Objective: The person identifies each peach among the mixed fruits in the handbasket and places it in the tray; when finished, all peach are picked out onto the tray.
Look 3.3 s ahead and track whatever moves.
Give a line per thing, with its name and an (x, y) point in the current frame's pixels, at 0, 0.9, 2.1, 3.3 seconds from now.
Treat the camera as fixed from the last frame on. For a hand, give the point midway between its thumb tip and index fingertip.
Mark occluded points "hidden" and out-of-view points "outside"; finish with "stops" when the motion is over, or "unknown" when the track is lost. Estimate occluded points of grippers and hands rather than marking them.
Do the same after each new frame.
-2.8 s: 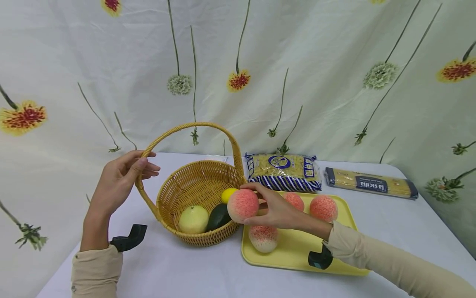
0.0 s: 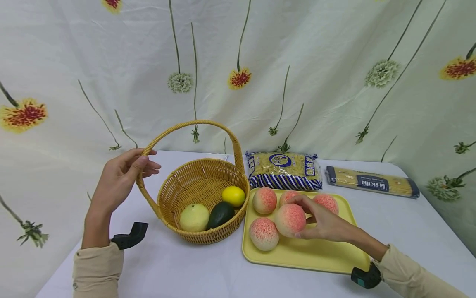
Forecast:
pink and cream peach: (290, 220) (295, 231) (295, 237) (297, 236)
right hand: (281, 217) (285, 228) stops

